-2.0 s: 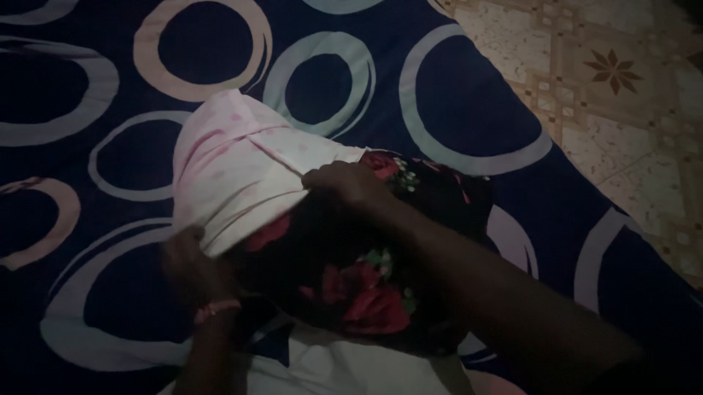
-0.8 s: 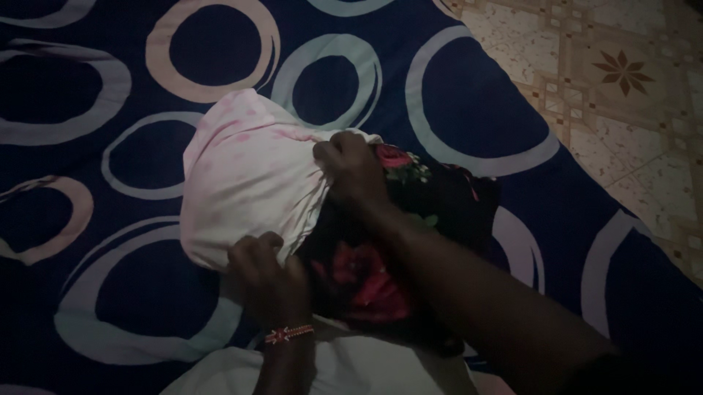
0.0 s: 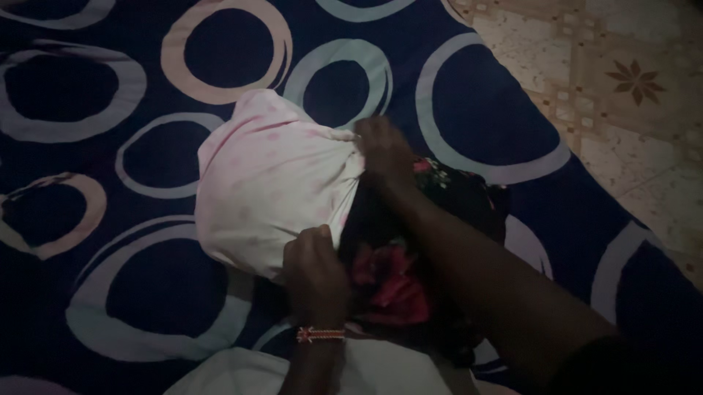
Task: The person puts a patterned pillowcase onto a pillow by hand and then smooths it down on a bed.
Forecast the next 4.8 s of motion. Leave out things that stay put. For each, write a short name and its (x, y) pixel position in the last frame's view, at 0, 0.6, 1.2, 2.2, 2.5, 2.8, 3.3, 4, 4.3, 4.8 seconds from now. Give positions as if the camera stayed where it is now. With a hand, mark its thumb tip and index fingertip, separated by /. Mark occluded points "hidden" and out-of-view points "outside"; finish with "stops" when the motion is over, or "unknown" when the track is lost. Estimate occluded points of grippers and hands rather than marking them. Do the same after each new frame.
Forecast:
white pillowcase with pink dots: (275, 184) (263, 182) (266, 180) (302, 193) (305, 187) (288, 186) (255, 157) (243, 141) (248, 143) (257, 154)
black floral pillow: (401, 258) (396, 254) (407, 248) (433, 269) (431, 267) (412, 264) (297, 290) (299, 285) (304, 284) (305, 288)
left hand: (329, 237)/(329, 234) (328, 239)/(282, 222) (340, 227)/(335, 221) (403, 301)/(365, 268) (377, 293)/(354, 281) (345, 279)/(298, 268) (204, 244)/(192, 233) (294, 198)/(284, 172) (297, 197)/(283, 177) (315, 220)/(300, 208)
right hand: (355, 139)/(358, 129) (351, 166)/(343, 149) (350, 147)/(351, 137) (408, 150)/(415, 143) (425, 174)/(430, 169) (393, 151)/(382, 152) (336, 232)/(341, 210) (325, 175)/(320, 161) (319, 178)/(320, 178) (326, 200)/(323, 188)

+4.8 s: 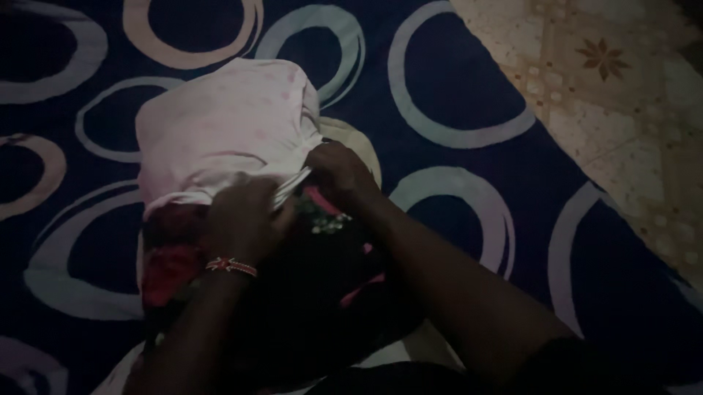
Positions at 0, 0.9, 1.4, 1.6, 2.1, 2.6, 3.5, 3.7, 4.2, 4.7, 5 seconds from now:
white pillowcase with pink dots: (228, 129) (215, 139) (224, 140) (220, 138) (224, 138) (230, 139) (244, 138) (247, 142) (250, 143) (262, 148) (258, 138)
black floral pillow: (280, 269) (270, 287) (277, 292) (274, 291) (270, 284) (264, 284) (273, 289) (273, 291) (280, 289) (286, 287) (289, 281)
left hand: (290, 200)/(275, 188) (357, 214)/(275, 156) (320, 208)/(289, 166) (326, 200)/(285, 162) (311, 208)/(294, 181) (306, 217)/(293, 191) (302, 178)/(289, 179) (297, 182)/(284, 172) (313, 200)/(312, 180) (310, 195)/(306, 185) (324, 200)/(328, 189)
right hand: (304, 180)/(300, 167) (302, 163)/(293, 158) (313, 176)/(297, 166) (314, 176)/(295, 164) (307, 149)/(300, 133) (315, 163)/(316, 148) (314, 158)/(323, 148) (312, 174)/(317, 154) (319, 127)/(317, 112) (317, 225)/(319, 217) (340, 178)/(344, 173)

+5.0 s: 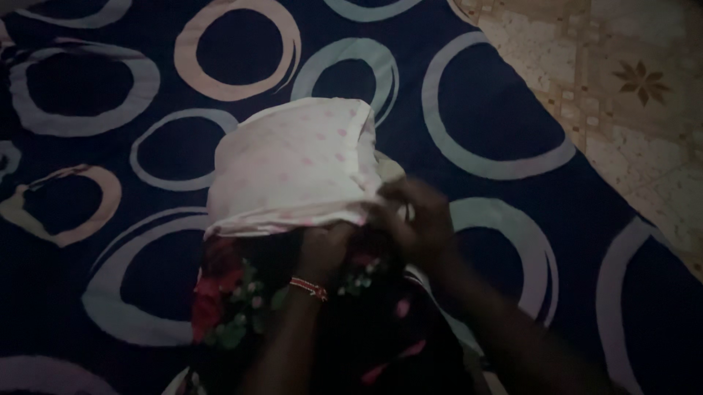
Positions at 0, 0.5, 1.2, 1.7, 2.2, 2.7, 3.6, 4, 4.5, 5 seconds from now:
white pillowcase with pink dots: (294, 167) (294, 175) (292, 183) (290, 173) (303, 153) (289, 183) (273, 209) (256, 221) (257, 203) (263, 192)
black floral pillow: (319, 305) (322, 313) (315, 320) (314, 311) (316, 296) (319, 329) (316, 344) (327, 341) (308, 328) (316, 331)
left hand: (352, 225)/(356, 215) (325, 217)/(340, 211) (217, 227)/(235, 202) (199, 237)/(179, 211) (224, 227)/(218, 224) (217, 274)/(205, 266) (212, 330)/(209, 328) (207, 341)/(201, 338) (190, 307)/(178, 290) (251, 269)/(231, 240)
right hand: (374, 207)/(377, 202) (356, 179)/(355, 188) (349, 279)/(354, 261) (298, 275)/(280, 254) (290, 207)/(288, 199) (281, 274)/(288, 256) (328, 285)/(334, 276) (343, 251)/(346, 248) (350, 213)/(352, 207) (330, 236)/(325, 225)

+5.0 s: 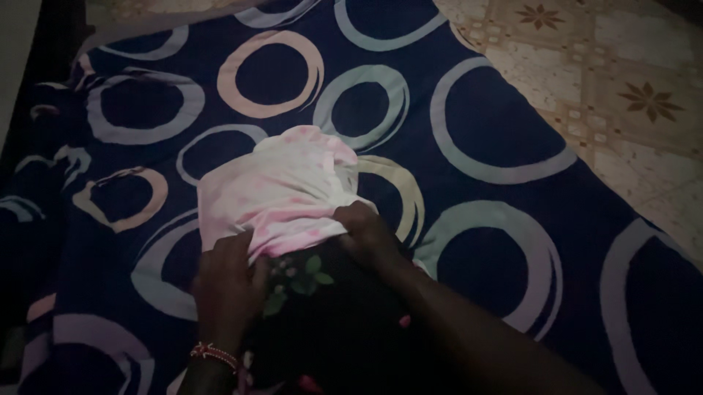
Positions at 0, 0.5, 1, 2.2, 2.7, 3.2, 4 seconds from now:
white pillowcase with pink dots: (280, 192) (270, 212) (269, 208) (215, 108) (289, 161) stops
black floral pillow: (324, 318) (324, 324) (326, 326) (263, 240) (274, 283) stops
left hand: (268, 258)/(251, 232) (287, 273)/(285, 256) (376, 312)/(314, 238) (245, 199)/(233, 175) (329, 255)/(305, 226) (360, 295)/(334, 237) (339, 280)/(326, 233)
right hand: (339, 234)/(334, 224) (343, 254)/(335, 242) (342, 241)/(336, 223) (260, 178)/(263, 151) (325, 236)/(325, 225) (388, 197)/(380, 202) (347, 223)/(344, 209)

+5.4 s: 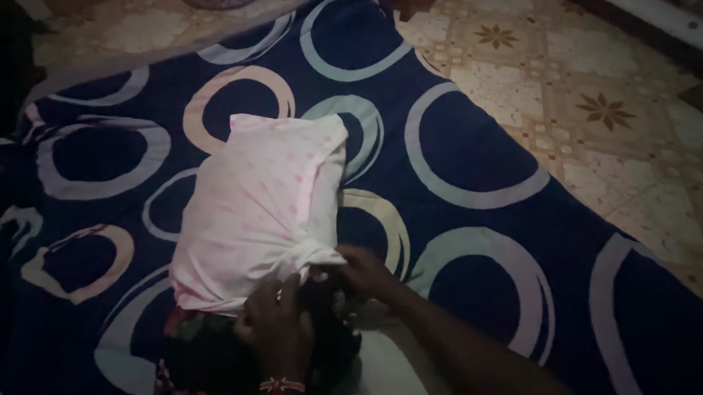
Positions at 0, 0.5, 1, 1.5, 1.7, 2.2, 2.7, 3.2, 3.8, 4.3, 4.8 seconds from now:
white pillowcase with pink dots: (260, 208) (306, 225) (313, 217) (309, 233) (311, 229) (305, 233) (312, 225) (310, 217) (309, 229) (318, 232) (261, 188)
black floral pillow: (247, 346) (209, 339) (211, 339) (199, 348) (199, 343) (236, 338) (231, 337) (227, 337) (252, 358) (252, 352) (183, 180)
left hand: (307, 317)/(294, 274) (292, 308)/(287, 287) (300, 328)/(287, 314) (287, 334)/(284, 306) (295, 337)/(285, 311) (268, 286)/(252, 259) (280, 279)/(252, 257) (329, 329)/(291, 287) (224, 282)/(198, 281) (197, 272)/(198, 257) (136, 174)/(140, 175)
right hand: (333, 263)/(325, 261) (329, 369)/(321, 347) (323, 341)/(315, 318) (316, 376)/(314, 348) (303, 360)/(302, 340) (320, 355)/(315, 347) (326, 325)/(319, 307) (331, 301)/(322, 276) outside/(300, 347) (316, 342)/(313, 330) (240, 152)/(235, 133)

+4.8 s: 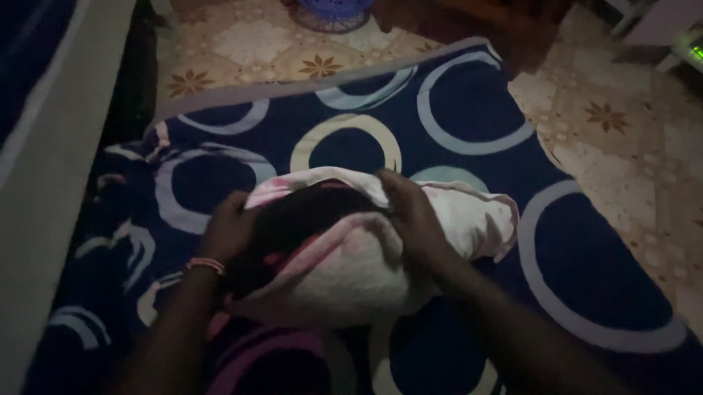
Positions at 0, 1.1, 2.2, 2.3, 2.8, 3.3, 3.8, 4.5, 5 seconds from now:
white pillowcase with pink dots: (373, 247) (370, 233) (366, 244) (365, 245) (379, 248) (373, 251) (375, 243) (396, 243) (399, 245)
black floral pillow: (302, 225) (258, 254) (255, 260) (253, 261) (259, 277) (258, 286) (260, 272) (293, 266) (294, 264)
left hand: (256, 207)/(257, 206) (339, 240)/(337, 197) (334, 221)/(334, 207) (329, 218)/(330, 211) (326, 230)/(324, 221) (336, 244)/(332, 231) (363, 264)/(350, 218) (401, 284)/(389, 218) (388, 248)/(385, 211)
right hand: (371, 216)/(369, 194) (353, 214)/(354, 200) (342, 230)/(350, 203) (337, 242)/(351, 211) (332, 272)/(350, 233) (346, 263)/(356, 248) (368, 234)/(368, 222) (405, 234)/(401, 217) (407, 244)/(414, 226)

